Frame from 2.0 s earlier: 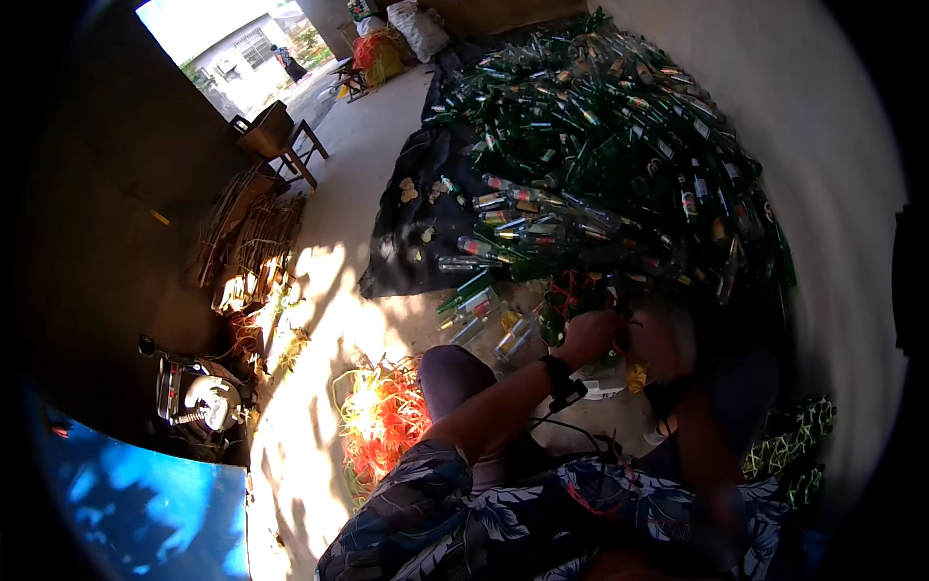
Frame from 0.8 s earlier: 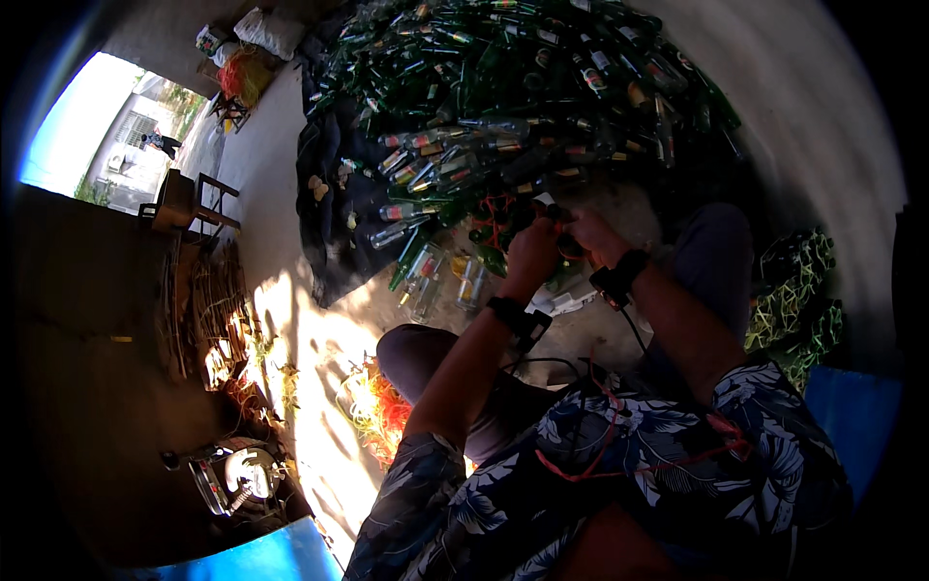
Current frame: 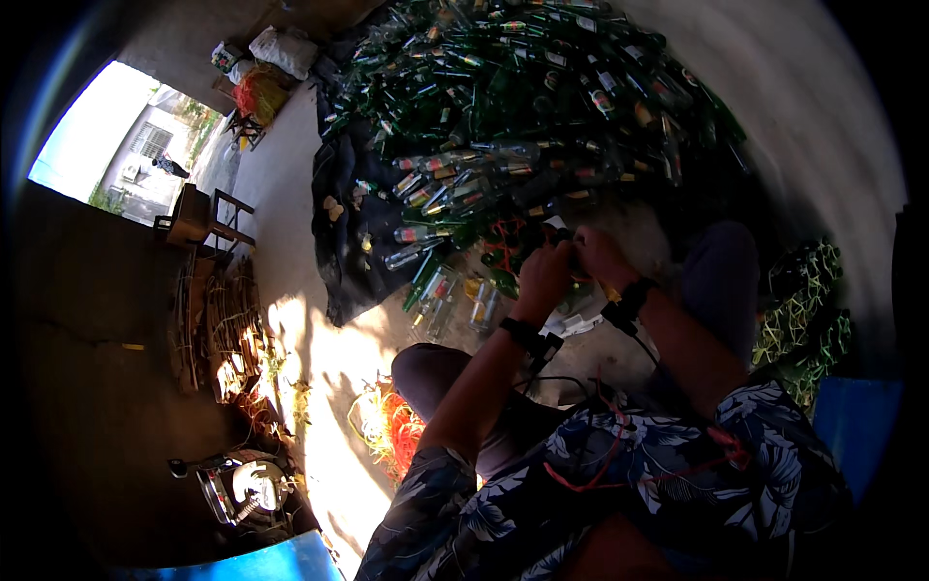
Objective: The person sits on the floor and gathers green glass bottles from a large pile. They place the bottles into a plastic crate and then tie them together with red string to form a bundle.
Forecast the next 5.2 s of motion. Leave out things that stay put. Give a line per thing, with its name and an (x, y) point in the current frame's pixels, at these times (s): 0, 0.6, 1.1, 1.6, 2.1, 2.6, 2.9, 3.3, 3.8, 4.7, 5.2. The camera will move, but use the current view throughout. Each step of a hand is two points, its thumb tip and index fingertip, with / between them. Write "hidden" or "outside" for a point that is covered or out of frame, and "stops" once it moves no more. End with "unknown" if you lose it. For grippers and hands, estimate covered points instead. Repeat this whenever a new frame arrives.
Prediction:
right hand: (571, 244)/(577, 240) (579, 241)/(588, 244) (573, 236)/(588, 245) (585, 230)/(592, 237) (569, 247)/(570, 243) (568, 245)/(570, 245) (572, 243)/(573, 245) (569, 244)/(569, 241) (559, 256)/(564, 255) (561, 255)/(563, 263) (571, 257)/(568, 259)

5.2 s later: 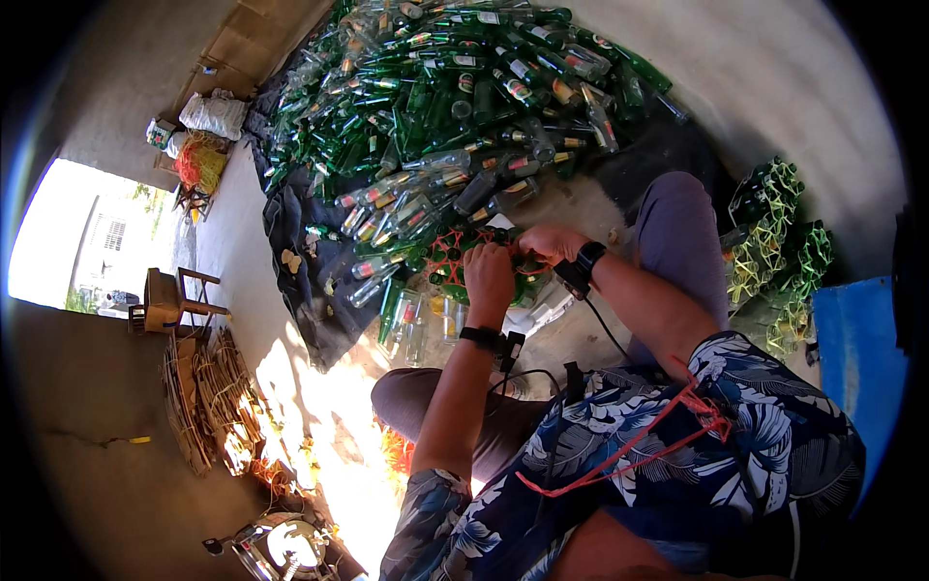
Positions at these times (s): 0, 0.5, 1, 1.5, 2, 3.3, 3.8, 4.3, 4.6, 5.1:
left hand: (506, 258)/(505, 258) (502, 258)/(502, 257) (500, 259)/(500, 258) (504, 256)/(501, 255) (497, 257)/(496, 257) (498, 267)/(496, 267) (488, 264)/(486, 267) (480, 277)/(480, 275) (484, 277)/(482, 279) (487, 283)/(486, 285)
right hand: (520, 252)/(517, 255) (522, 250)/(513, 250) (525, 241)/(520, 239) (518, 248)/(514, 243) (522, 237)/(518, 249) (524, 237)/(522, 247) (528, 245)/(537, 250) (529, 248)/(536, 252) (533, 247)/(539, 250) (548, 235)/(556, 240)

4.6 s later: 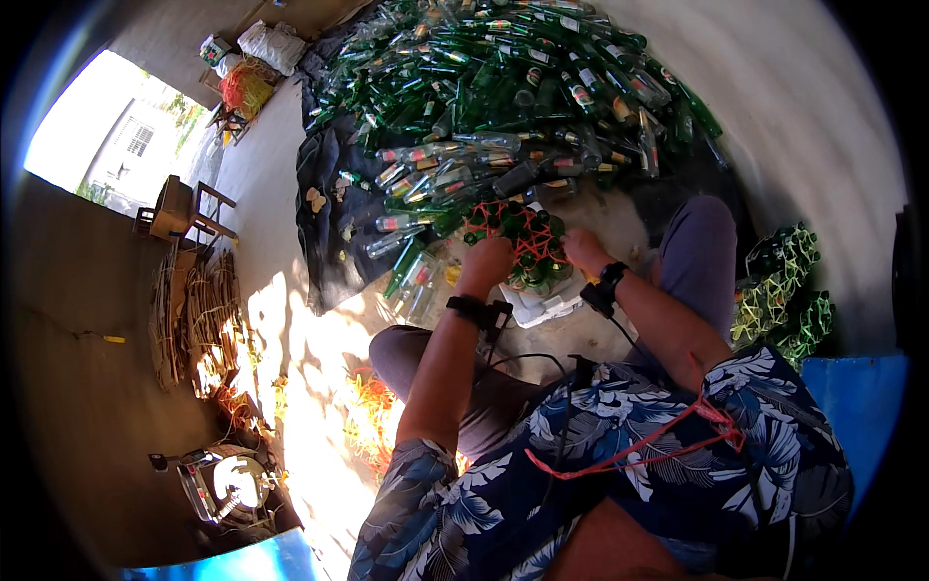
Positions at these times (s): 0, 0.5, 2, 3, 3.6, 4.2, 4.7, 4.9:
bundle of green bottles tied with red string: (518, 241) (524, 243) (503, 256) (515, 252) (566, 210) (691, 184) (738, 200) (745, 209)
left hand: (509, 255)/(506, 257) (509, 263)/(507, 266) (479, 234)/(476, 227) (472, 240)/(466, 231) (476, 234)/(472, 226) (491, 237)/(487, 230) (493, 246)/(490, 235) (498, 249)/(493, 239)
right hand: (559, 242)/(563, 247) (577, 233)/(583, 239) (523, 245)/(485, 233) (501, 251)/(491, 242) (572, 195)/(558, 171) (703, 164)/(706, 152) (755, 185)/(758, 175) (762, 195)/(766, 185)

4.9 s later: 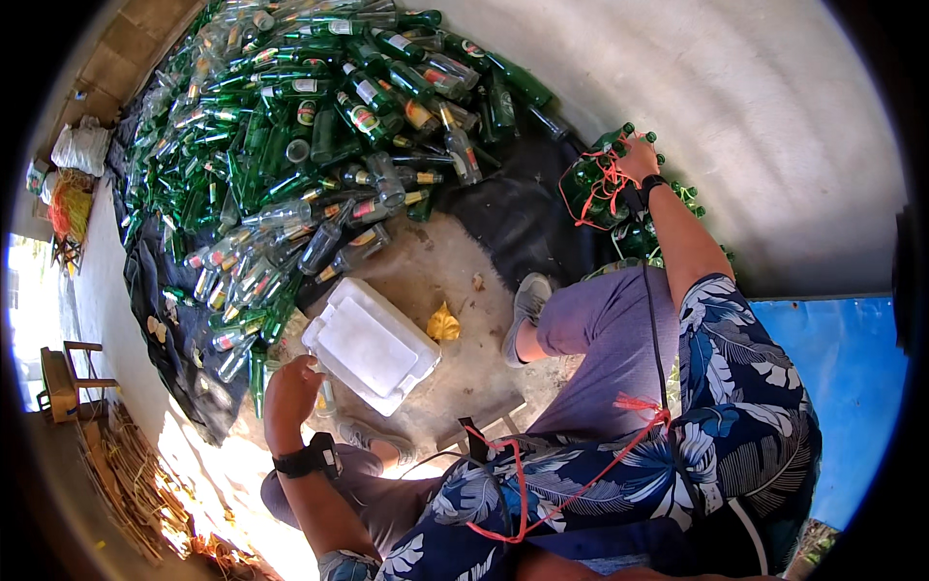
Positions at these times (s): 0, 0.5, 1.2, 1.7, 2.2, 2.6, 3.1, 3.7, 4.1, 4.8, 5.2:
left hand: (320, 377)/(312, 362) (327, 373)/(321, 360) (324, 377)/(316, 359) (325, 382)/(315, 367) (235, 391)/(229, 379) (227, 432)/(223, 425) (223, 433)/(218, 425) (258, 377)/(257, 363) (255, 355)/(254, 344) (243, 374)/(244, 368) (266, 379)/(266, 377)
right hand: (623, 161)/(626, 147) (616, 167)/(624, 147) (555, 118)/(544, 96) (366, 410)/(366, 400) (404, 395)/(402, 385) (417, 402)/(416, 397) (459, 445)/(457, 446) (425, 481)/(434, 481) (347, 435)/(349, 431) (366, 382)/(367, 380) (353, 396)/(356, 390)

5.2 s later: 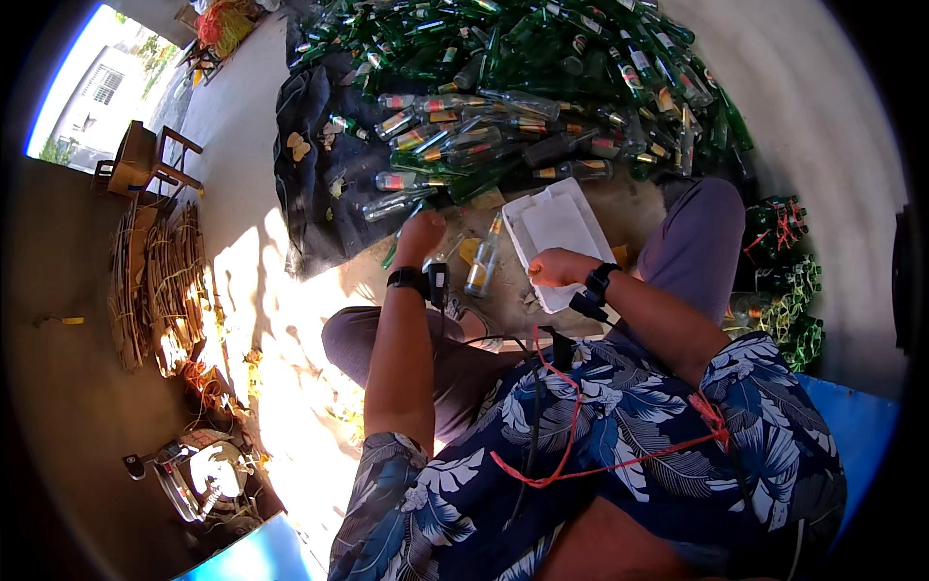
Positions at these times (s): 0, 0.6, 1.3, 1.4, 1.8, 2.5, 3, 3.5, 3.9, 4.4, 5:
white rectangular tray: (559, 240) (561, 245) (561, 243) (559, 245) (558, 259) (560, 227) stops
clear glass bottle with gold neck label: (483, 260) (483, 260) (483, 260) (485, 246) (478, 253) (553, 181) (549, 206) (561, 234) (544, 240) (547, 249) (547, 251)
left hand: (445, 227)/(442, 227) (540, 254)/(527, 234) (475, 263)/(470, 256) (478, 262)/(471, 253) (489, 276)/(466, 267) (537, 214)/(528, 173) (535, 191)/(534, 169) (501, 128)/(496, 115) (486, 139)/(476, 125) (488, 158)/(489, 145) (509, 237)/(498, 226)
right hand: (537, 283)/(537, 280) (593, 288)/(594, 285) (582, 295)/(583, 294) (579, 293)/(580, 293) (577, 296)/(576, 297) (552, 197)/(557, 178) (549, 194)/(562, 192) (556, 235)/(567, 232) (542, 243)/(552, 235) (549, 263)/(555, 234) (601, 175)/(601, 170)

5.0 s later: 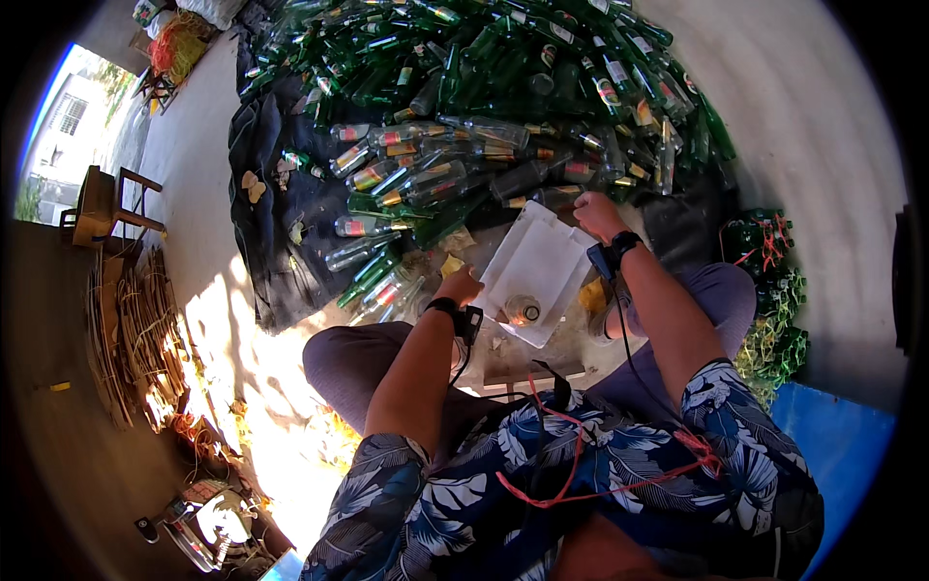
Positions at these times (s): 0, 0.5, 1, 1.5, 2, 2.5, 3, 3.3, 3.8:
white rectangular tray: (536, 273) (533, 287) (536, 276) (564, 245) stops
clear glass bottle with gold neck label: (521, 309) (521, 309) (521, 309) (521, 309) (577, 214) (561, 254) (575, 266) (567, 265) (572, 271)
clear glass bottle with gold neck label: (556, 196) (536, 206) (557, 200) (596, 154) (577, 183) (591, 222) (592, 222) (593, 223) (596, 229)
left hand: (482, 285)/(470, 270) (491, 307)/(480, 306) (498, 295)/(491, 300) (515, 261)/(504, 268) (592, 230)/(572, 206) (571, 262)/(564, 248) (584, 264)/(586, 235) (580, 264)/(578, 250) (573, 267)/(578, 257)
right hand: (577, 211)/(577, 205) (553, 203)/(547, 195) (575, 210)/(570, 191) (605, 179)/(615, 151) (573, 206)/(579, 172) (583, 229)/(597, 209) (584, 226)/(598, 208) (585, 220)/(596, 210) (583, 234)/(593, 223)

